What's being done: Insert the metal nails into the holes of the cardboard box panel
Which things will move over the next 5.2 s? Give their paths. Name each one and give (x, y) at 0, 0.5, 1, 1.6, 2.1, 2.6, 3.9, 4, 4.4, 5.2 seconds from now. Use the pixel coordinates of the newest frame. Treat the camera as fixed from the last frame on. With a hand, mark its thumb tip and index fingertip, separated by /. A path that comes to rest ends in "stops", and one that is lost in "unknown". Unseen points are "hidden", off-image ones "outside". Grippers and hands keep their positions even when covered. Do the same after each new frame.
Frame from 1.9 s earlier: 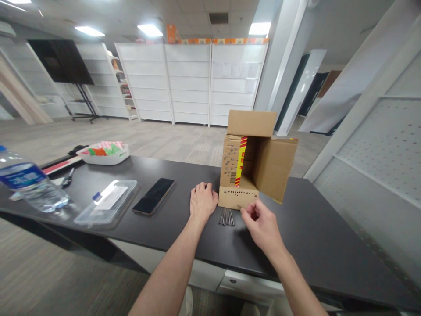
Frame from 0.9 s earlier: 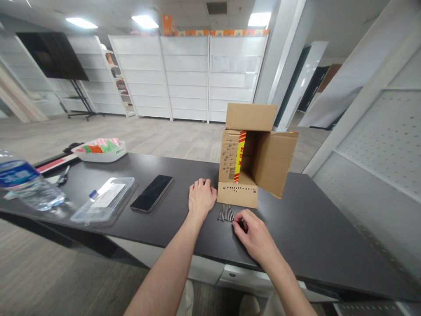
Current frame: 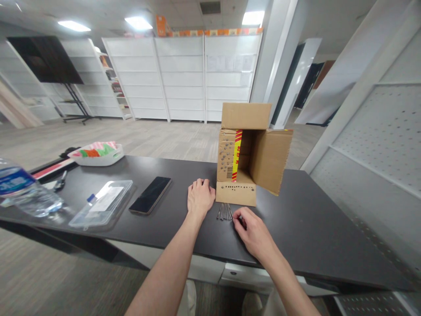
right hand: (237, 219)/(234, 222) (234, 219)/(233, 222) (221, 219)/(225, 199) (219, 218)/(225, 199) (219, 217)/(225, 201) (220, 221)/(218, 212) (219, 221)/(219, 215) (219, 221)/(219, 216) (220, 219)/(221, 215) (223, 220)/(219, 210)

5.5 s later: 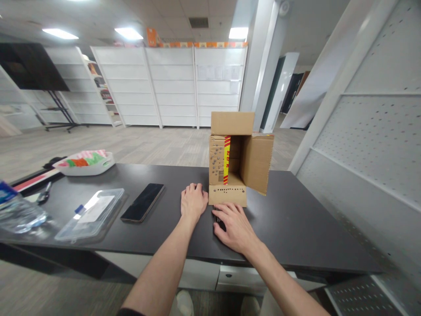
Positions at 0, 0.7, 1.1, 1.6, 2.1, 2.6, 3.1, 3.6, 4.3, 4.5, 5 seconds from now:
metal nail: hidden hidden hidden hidden (210, 203) (226, 188) (224, 189) (221, 190) (218, 191) stops
right hand: (216, 224)/(211, 214) (214, 225)/(210, 217) (213, 223)/(209, 217) (213, 214)/(209, 215) (211, 202)/(208, 208) (234, 188)/(227, 187) (230, 189)/(224, 188) (225, 191)/(219, 190) (221, 192)/(216, 190) (221, 191)/(219, 190) (222, 197)/(218, 197)

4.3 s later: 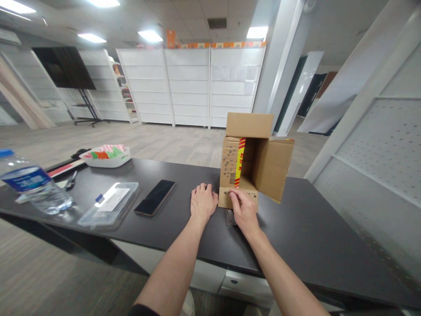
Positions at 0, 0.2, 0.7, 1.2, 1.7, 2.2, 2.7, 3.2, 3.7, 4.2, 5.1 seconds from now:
metal nail: hidden hidden hidden hidden hidden (226, 217) (226, 217) (227, 215) (228, 213) (228, 211) (235, 191)
right hand: (232, 194)/(227, 192) (232, 193)/(230, 192) (233, 199)/(229, 200) (233, 199)/(228, 196) (233, 205)/(228, 203) (230, 222)/(223, 211) (229, 224)/(223, 212) (227, 223)/(220, 215) (225, 223)/(219, 215) (230, 210)/(225, 208) (239, 190)/(237, 189)

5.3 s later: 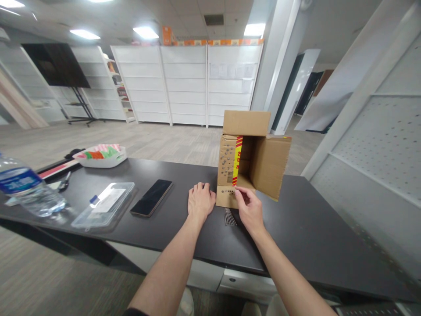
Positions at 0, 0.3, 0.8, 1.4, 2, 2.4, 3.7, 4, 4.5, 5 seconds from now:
metal nail: (226, 218) (226, 218) (226, 218) (226, 218) (226, 218) (226, 218) hidden hidden hidden (227, 209)
right hand: (236, 192)/(234, 189) (236, 191)/(234, 189) (234, 193)/(230, 191) (232, 195)/(229, 195) (232, 205)/(229, 207) (229, 218)/(225, 215) (224, 227)/(219, 217) (219, 226)/(218, 217) (219, 222)/(218, 218) (228, 209)/(224, 209)

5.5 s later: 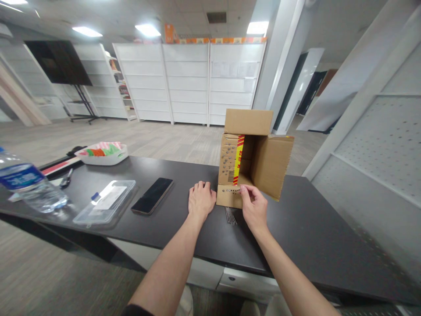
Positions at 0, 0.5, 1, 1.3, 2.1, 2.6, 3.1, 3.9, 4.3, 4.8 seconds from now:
right hand: (242, 186)/(239, 187) (237, 189)/(235, 189) (233, 192)/(232, 192) (234, 193)/(232, 192) (231, 195)/(228, 192) (233, 197)/(229, 196) (231, 216)/(225, 213) (227, 223)/(221, 216) (225, 225)/(220, 217) (222, 225)/(220, 218)

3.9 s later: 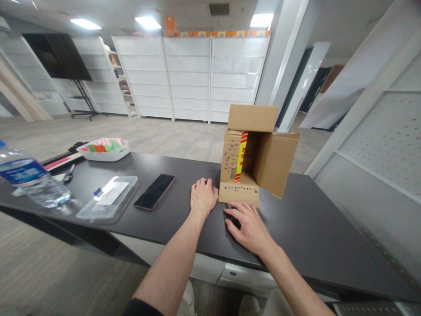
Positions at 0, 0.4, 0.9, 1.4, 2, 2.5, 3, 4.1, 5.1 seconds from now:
metal nail: hidden hidden hidden hidden (226, 206) (228, 203) (240, 188) (238, 186) (237, 186)
right hand: (229, 220)/(223, 213) (227, 222)/(222, 214) (224, 222)/(222, 214) (222, 214)/(222, 214) (227, 207)/(226, 212) (230, 202)/(228, 209) (248, 184)/(240, 187) (243, 187)/(237, 186) (241, 188)/(237, 187)

